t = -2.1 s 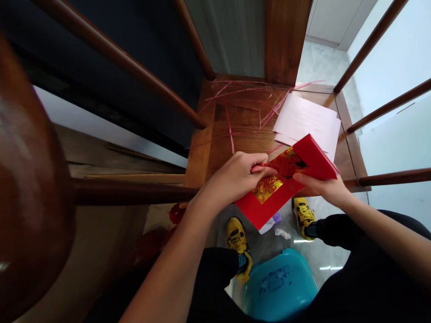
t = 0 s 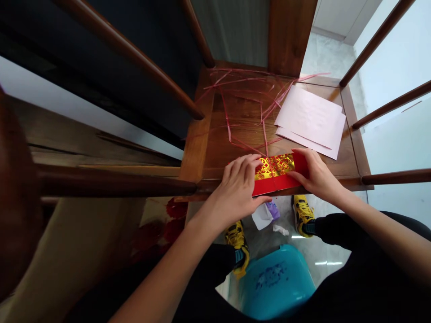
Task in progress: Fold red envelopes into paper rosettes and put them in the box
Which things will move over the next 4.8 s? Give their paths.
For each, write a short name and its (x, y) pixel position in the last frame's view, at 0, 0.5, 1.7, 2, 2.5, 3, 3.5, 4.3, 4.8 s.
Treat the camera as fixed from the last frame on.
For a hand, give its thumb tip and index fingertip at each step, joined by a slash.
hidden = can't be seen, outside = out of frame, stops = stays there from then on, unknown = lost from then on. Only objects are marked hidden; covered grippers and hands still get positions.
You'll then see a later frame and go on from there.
left hand: (268, 199)/(265, 165) (267, 198)/(266, 173) (276, 183)/(283, 182) (279, 184)/(280, 185) (272, 183)/(276, 193) (276, 181)/(278, 171) (279, 186)/(279, 162) (283, 179)/(282, 159) (282, 175)/(285, 155)
right hand: (290, 172)/(289, 154) (274, 157)/(265, 162) (273, 160)/(271, 158) (273, 159)/(270, 158) (272, 160)/(269, 158) (284, 158)/(287, 144) (297, 176)/(296, 157) (296, 174)/(300, 155) (301, 171)/(297, 172)

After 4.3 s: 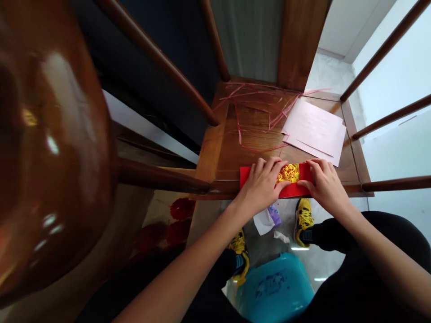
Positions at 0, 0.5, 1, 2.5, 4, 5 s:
red envelope with gold foil print: (279, 180) (276, 180) (277, 178) (275, 178) (274, 180) (269, 179)
left hand: (288, 182)/(287, 163) (287, 178)/(289, 160) (281, 172)/(291, 168) (289, 186)/(292, 169) (284, 182)/(283, 160) (259, 172)/(268, 178)
right hand: (299, 178)/(304, 161) (305, 175)/(301, 176) (302, 190)/(295, 193) (301, 182)/(299, 174) (291, 205)/(294, 183) (273, 183)/(274, 174)

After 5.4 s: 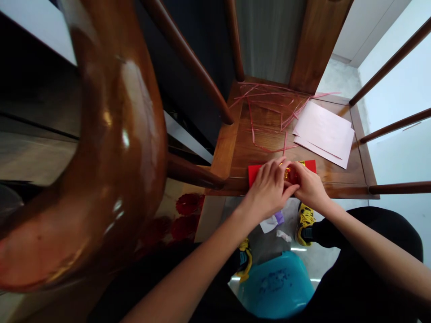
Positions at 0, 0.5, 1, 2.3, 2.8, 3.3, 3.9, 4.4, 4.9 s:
left hand: (295, 186)/(293, 163) (270, 198)/(283, 165) (283, 175)/(296, 162) (287, 176)/(299, 172) (294, 180)/(298, 167) (293, 177)/(299, 172) (291, 178)/(298, 173) (287, 183)/(303, 169) (297, 186)/(303, 166)
right hand: (287, 180)/(285, 171) (278, 180)/(284, 168) (283, 181)/(282, 174) (307, 184)/(302, 184) (306, 184)/(301, 177) (306, 183)/(302, 177) (307, 183)/(307, 181) (310, 183)/(312, 179) (314, 178)/(313, 175)

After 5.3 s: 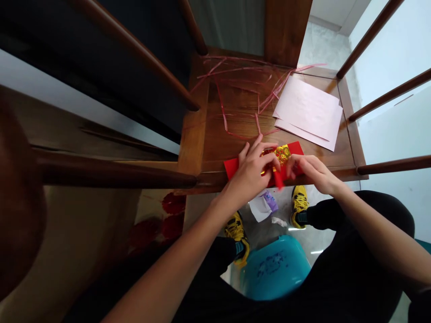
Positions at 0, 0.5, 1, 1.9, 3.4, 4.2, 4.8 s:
red envelope with gold foil print: (266, 165) (264, 165) (269, 166) (265, 165) (267, 166) (267, 165) (258, 171)
left hand: (266, 168)/(277, 167) (280, 165)/(295, 162) (281, 165)/(287, 148) (279, 165)/(291, 156) (282, 172)/(291, 158) (279, 166)/(284, 151) (251, 161)/(258, 170)
right hand: (290, 162)/(291, 176) (280, 174)/(277, 181) (295, 151)/(293, 139) (297, 168)/(290, 168) (305, 161)/(309, 155) (286, 162)/(297, 163) (263, 160)/(273, 155)

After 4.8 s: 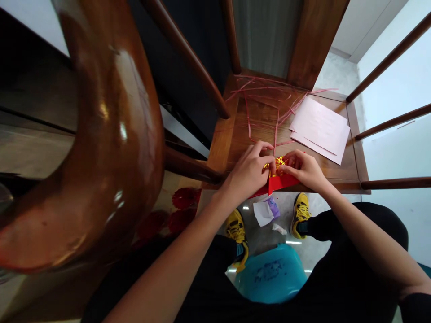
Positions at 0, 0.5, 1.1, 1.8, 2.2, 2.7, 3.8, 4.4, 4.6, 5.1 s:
red envelope with gold foil print: (273, 176) (274, 171) (276, 172) (271, 173) (267, 170) (269, 170) (263, 171) stops
left hand: (268, 167)/(273, 175) (287, 174)/(291, 159) (278, 177)/(287, 155) (274, 178)/(283, 164) (271, 175)/(284, 163) (271, 174)/(284, 163) (274, 173)/(281, 165) (275, 176)/(284, 165) stops
right hand: (279, 167)/(286, 164) (286, 169)/(285, 158) (296, 166)/(297, 152) (290, 178)/(287, 174) (289, 176)/(285, 169) (289, 171)/(288, 169) (285, 172)/(285, 171) (283, 176)/(284, 173) (285, 177)/(286, 173) (288, 176)/(288, 171)

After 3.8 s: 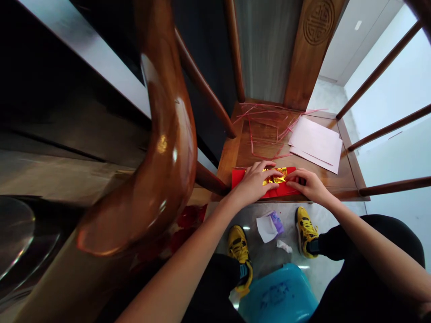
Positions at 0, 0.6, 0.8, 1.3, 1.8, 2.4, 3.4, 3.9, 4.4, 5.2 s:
left hand: (276, 185)/(282, 176) (277, 187)/(285, 176) (276, 187)/(284, 175) (276, 186)/(285, 175) (276, 186)/(284, 174) (275, 185)/(278, 167) (256, 175)/(270, 177) (278, 183)/(279, 168) (275, 183)/(280, 172) (276, 182)/(281, 164)
right hand: (286, 183)/(286, 182) (284, 186)/(285, 183) (286, 187)/(287, 184) (289, 187)/(288, 182) (301, 190)/(291, 172) (285, 202)/(286, 189) (273, 196)/(265, 184) (283, 186)/(277, 180) (295, 181)/(291, 177) (283, 188)/(282, 180)

